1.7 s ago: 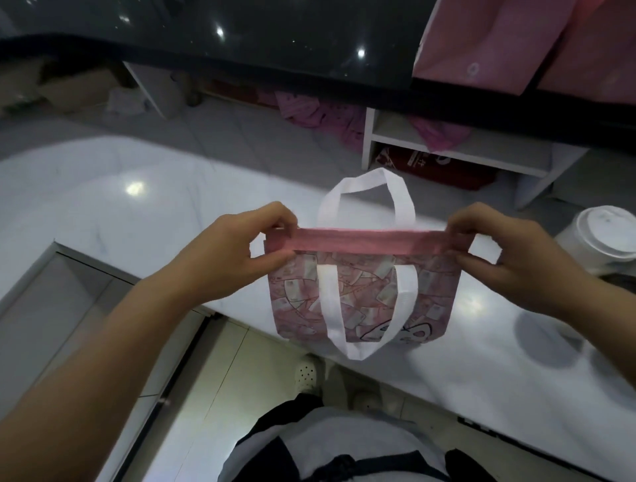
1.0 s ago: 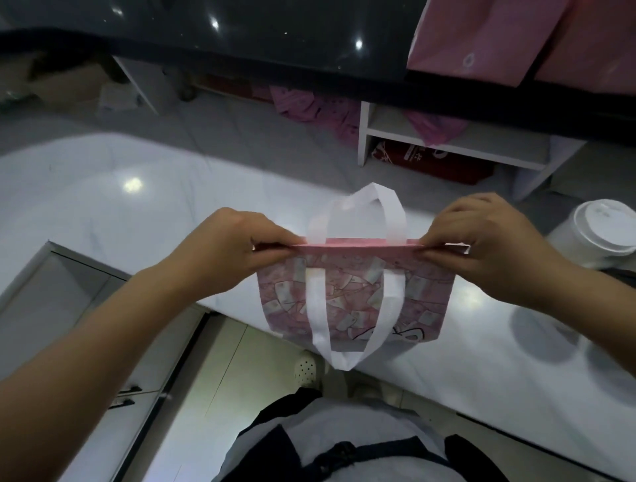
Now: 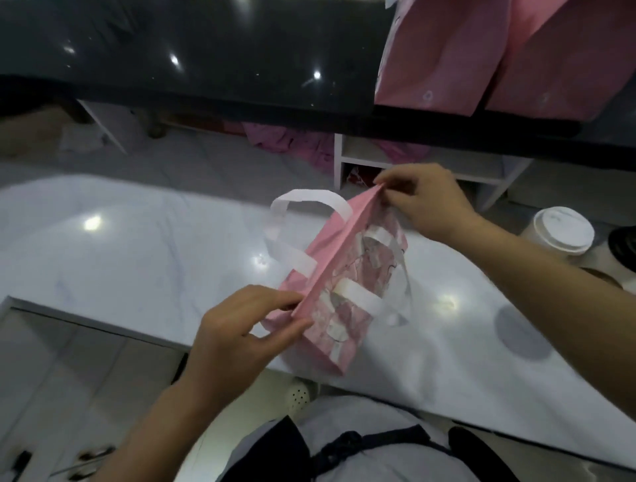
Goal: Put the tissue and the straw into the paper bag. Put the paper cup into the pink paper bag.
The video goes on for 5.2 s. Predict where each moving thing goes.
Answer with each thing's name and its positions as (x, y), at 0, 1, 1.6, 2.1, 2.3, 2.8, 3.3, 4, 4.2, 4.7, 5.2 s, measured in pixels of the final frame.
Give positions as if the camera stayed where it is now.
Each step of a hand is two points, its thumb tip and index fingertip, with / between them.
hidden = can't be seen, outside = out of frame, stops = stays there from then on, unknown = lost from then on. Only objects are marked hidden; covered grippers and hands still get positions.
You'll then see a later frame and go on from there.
pink paper bag with white handles: (343, 273) (328, 280) (275, 113) (321, 52) (320, 41) (344, 16) (330, 23) stops
left hand: (308, 321)/(301, 295) (283, 284)/(304, 290) (192, 132)/(224, 129) (261, 53)/(262, 27) (293, 80)/(264, 27) (323, 46)/outside (258, 181)/(228, 112) outside outside unknown
right hand: (384, 192)/(371, 179) (375, 282)/(359, 275) (325, 103)/(315, 85) (309, 99)/(348, 20) (315, 89)/(352, 17) (318, 91)/(367, 19) (302, 180)/(319, 132) outside outside outside outside

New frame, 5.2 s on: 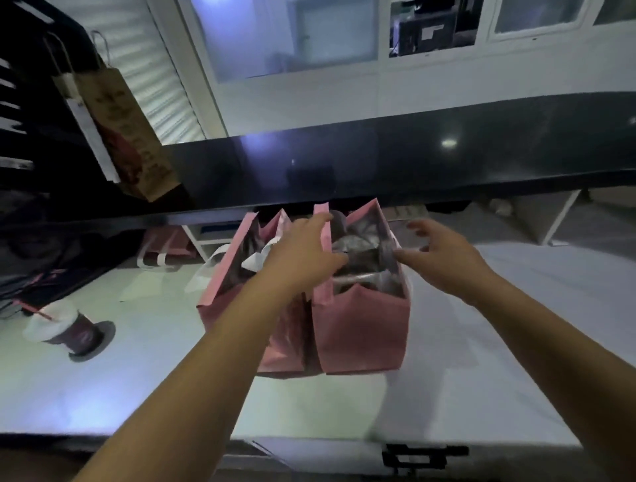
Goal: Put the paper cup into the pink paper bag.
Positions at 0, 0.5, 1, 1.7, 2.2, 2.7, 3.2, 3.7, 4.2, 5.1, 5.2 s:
pink paper bag with foil lining: (360, 293) (389, 290) outside hidden hidden hidden hidden hidden hidden hidden hidden
left hand: (348, 256)/(334, 212) (349, 230)/(358, 207) (580, 421)/outside unknown
right hand: (388, 248)/(403, 221) (426, 234)/(428, 246) outside unknown

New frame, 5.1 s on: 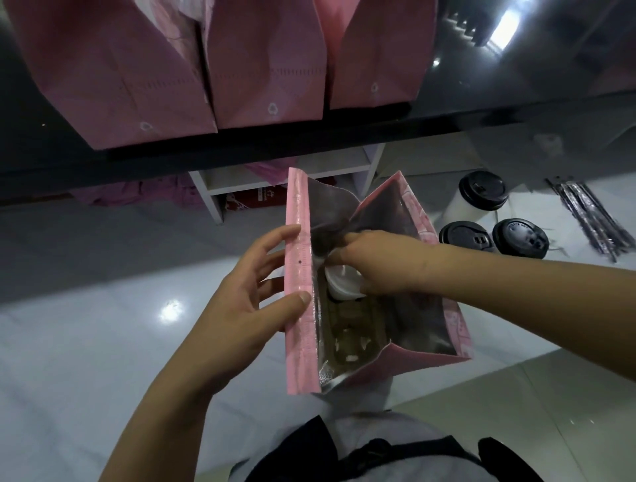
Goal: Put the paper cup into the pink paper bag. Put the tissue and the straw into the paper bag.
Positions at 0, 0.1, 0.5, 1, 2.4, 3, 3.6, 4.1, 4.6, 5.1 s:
pink paper bag with foil lining: (370, 293) (369, 292) (363, 291) (363, 282) (352, 271) (363, 265) (365, 262) outside stops
paper cup with white lid: (345, 278) (345, 276) (354, 269) (355, 255) (355, 255) (355, 255) (355, 255) (355, 255) hidden hidden
paper cup with black lid: (465, 238) (465, 238) (465, 238) (458, 250) (388, 279) (357, 316) (362, 310) hidden hidden hidden
left hand: (309, 288)/(298, 222) (313, 288)/(297, 222) (302, 288)/(299, 216) (306, 267)/(315, 213) (413, 366)/(370, 249) (389, 384)/(322, 258) (372, 374)/(327, 259) outside outside (607, 275)/(575, 236)
right hand: (355, 279)/(320, 257) (355, 275)/(320, 255) (354, 270)/(316, 238) (474, 269)/(449, 220) (426, 315)/(353, 262) (374, 325)/(325, 308) (380, 327)/(332, 300) outside outside outside

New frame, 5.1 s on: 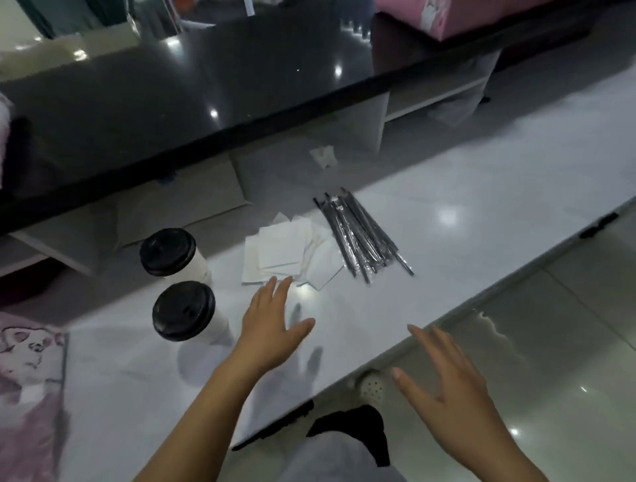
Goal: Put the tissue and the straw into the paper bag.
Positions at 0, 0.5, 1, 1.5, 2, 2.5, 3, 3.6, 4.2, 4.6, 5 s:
white tissue: (279, 244) (278, 239) (283, 255) (330, 239) (406, 228) (403, 222) (397, 216) (405, 206) (414, 206) (409, 197) (425, 204)
white tissue: (266, 261) (266, 261) (266, 261) (266, 261) (266, 261) (274, 250) (276, 233) (391, 205) (407, 209) (404, 200) (423, 207)
left hand: (312, 316)/(287, 273) (282, 259)/(277, 250) (299, 254)/(289, 252) (339, 235)/(337, 233) (357, 234)/(355, 232) (272, 251)/(255, 261) (267, 238)/(265, 237) (393, 205)/(392, 203) (394, 194)/(401, 192) (393, 203)/(386, 192) (367, 241)/(345, 229)
right hand: (393, 371)/(405, 324) (412, 272)/(404, 251) (405, 232)/(384, 219) (415, 220)/(387, 196) (411, 219)/(409, 219) (414, 215)/(408, 217) (406, 209)/(401, 201) (418, 186)/(413, 181) (417, 188)/(415, 177) (429, 183)/(420, 176) (439, 192)/(436, 185)

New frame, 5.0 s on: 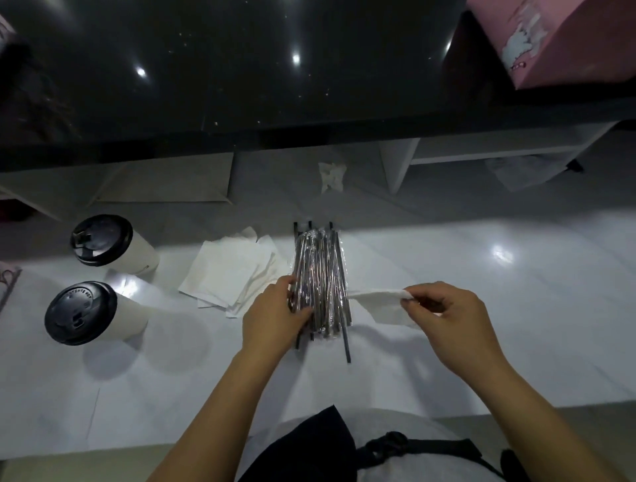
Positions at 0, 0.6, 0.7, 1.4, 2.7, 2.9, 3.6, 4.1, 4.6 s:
pink paper bag with foil lining: (7, 281) (7, 281) (7, 281) (7, 281) (7, 281) (7, 281) (7, 281) (7, 281) outside
white tissue: (383, 304) (377, 305) (377, 302) (374, 296) (407, 350) (372, 361) outside outside hidden
white tissue: (383, 304) (377, 305) (377, 302) (377, 297) (422, 351) (385, 365) outside outside hidden
wrapped black straws: (297, 283) (286, 287) (287, 288) (379, 301) (401, 352) (367, 373) outside outside hidden
left hand: (312, 306)/(299, 279) (281, 308)/(285, 299) (284, 308)/(287, 300) (372, 323)/(362, 312) (407, 362)/(384, 343) (371, 373)/(348, 359) outside outside outside
right hand: (405, 299)/(399, 294) (396, 292)/(389, 293) (395, 289)/(390, 289) (379, 297)/(371, 288) (398, 325)/(390, 336) (389, 356)/(368, 346) outside outside outside

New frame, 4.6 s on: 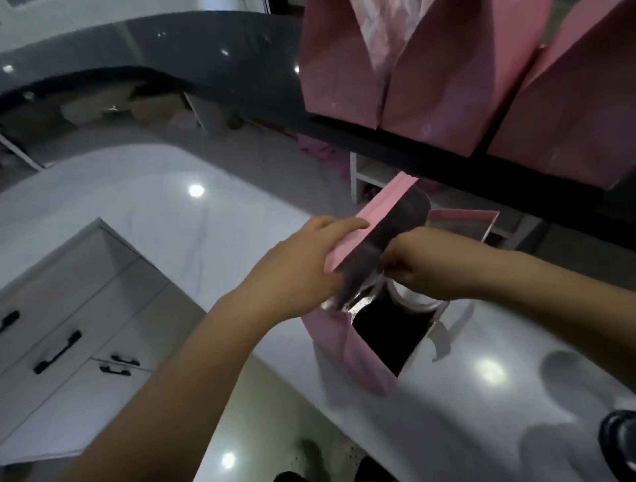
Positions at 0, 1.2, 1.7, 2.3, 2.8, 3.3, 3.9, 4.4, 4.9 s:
pink paper bag with foil lining: (388, 288) (408, 296) (411, 324) (399, 325) (413, 337) (420, 348) (420, 366) (418, 370) (424, 361)
left hand: (335, 271)/(368, 220) (302, 355)/(307, 323) (317, 404)/(325, 308) (343, 295)/(354, 275) (369, 287)/(344, 275) (372, 321)/(390, 314) (433, 369)/(448, 343) (368, 346)/(384, 339) (371, 358)/(361, 340)
right hand: (384, 265)/(378, 271) (519, 215)/(467, 248) (508, 428)/(512, 363) (512, 333)/(495, 311) (526, 312)/(566, 297) (546, 342)/(528, 323) (505, 388)/(495, 366) (540, 401)/(537, 395) (557, 354)/(534, 344)

